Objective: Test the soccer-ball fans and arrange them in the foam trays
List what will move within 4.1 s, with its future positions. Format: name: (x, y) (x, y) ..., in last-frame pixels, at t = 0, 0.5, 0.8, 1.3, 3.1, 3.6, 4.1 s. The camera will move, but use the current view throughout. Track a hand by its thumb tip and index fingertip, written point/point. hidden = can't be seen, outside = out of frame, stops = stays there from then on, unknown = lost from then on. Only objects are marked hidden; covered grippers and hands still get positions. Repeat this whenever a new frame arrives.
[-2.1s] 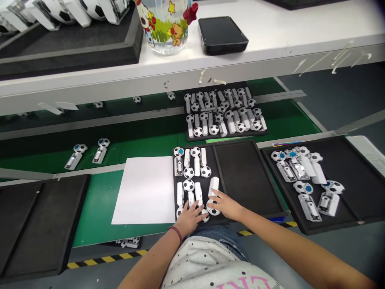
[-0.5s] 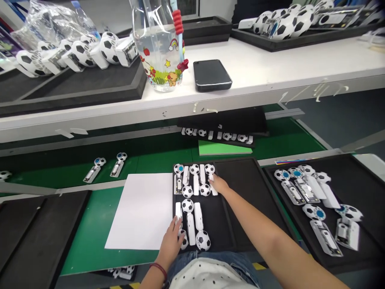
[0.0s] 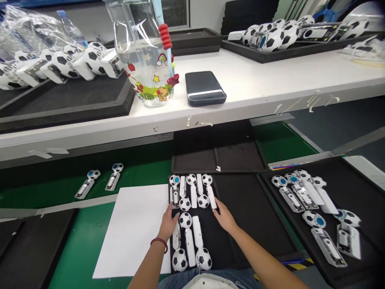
empty black foam tray with white sticker: (217, 149) (217, 149) (217, 149) (217, 149) (192, 160) (148, 183) (100, 208)
left hand: (176, 213)/(172, 203) (177, 203)/(173, 201) (178, 203)/(174, 202) (175, 204)/(173, 200) (145, 179)/(146, 177) unknown
right hand: (215, 209)/(215, 197) (212, 201)/(212, 196) (211, 201)/(213, 193) (216, 199)/(216, 190) (277, 215)/(278, 216) unknown

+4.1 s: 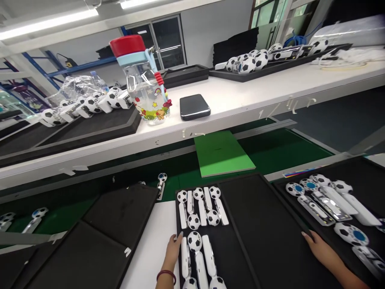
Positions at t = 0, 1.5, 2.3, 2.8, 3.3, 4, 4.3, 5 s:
black foam tray with fans: (244, 237) (236, 177) (232, 171) stops
soccer-ball fan: (161, 185) (161, 185) (200, 183) (223, 183) (237, 232) outside outside outside
soccer-ball fan: (108, 196) (108, 196) (108, 196) (166, 171) (186, 213) outside outside outside
left hand: (181, 234)/(178, 235) (188, 171)/(186, 171) (171, 187)/(171, 185) (170, 168)/(169, 170) (183, 205)/(192, 211) outside/(184, 247) outside/(179, 250) outside/(168, 261)
right hand: (303, 230)/(303, 231) (272, 157)/(274, 157) (196, 176)/(195, 179) (228, 178)/(220, 182) (234, 213)/(228, 218) outside/(227, 237) outside/(231, 238) outside/(228, 242)

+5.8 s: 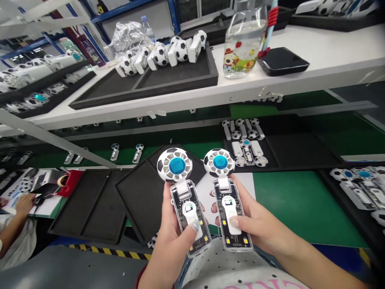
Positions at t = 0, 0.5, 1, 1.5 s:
soccer-ball fan: (227, 199) (156, 203) (132, 197) (118, 193)
soccer-ball fan: (185, 201) (113, 210) (86, 201) (75, 198)
left hand: (194, 211)/(169, 183) (118, 223)/(125, 193) unknown
right hand: (230, 214)/(224, 173) (147, 221)/(165, 181) unknown

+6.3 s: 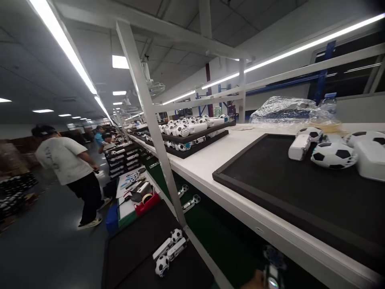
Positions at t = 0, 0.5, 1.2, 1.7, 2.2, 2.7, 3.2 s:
soccer-ball fan: (274, 269) outside hidden hidden hidden hidden hidden

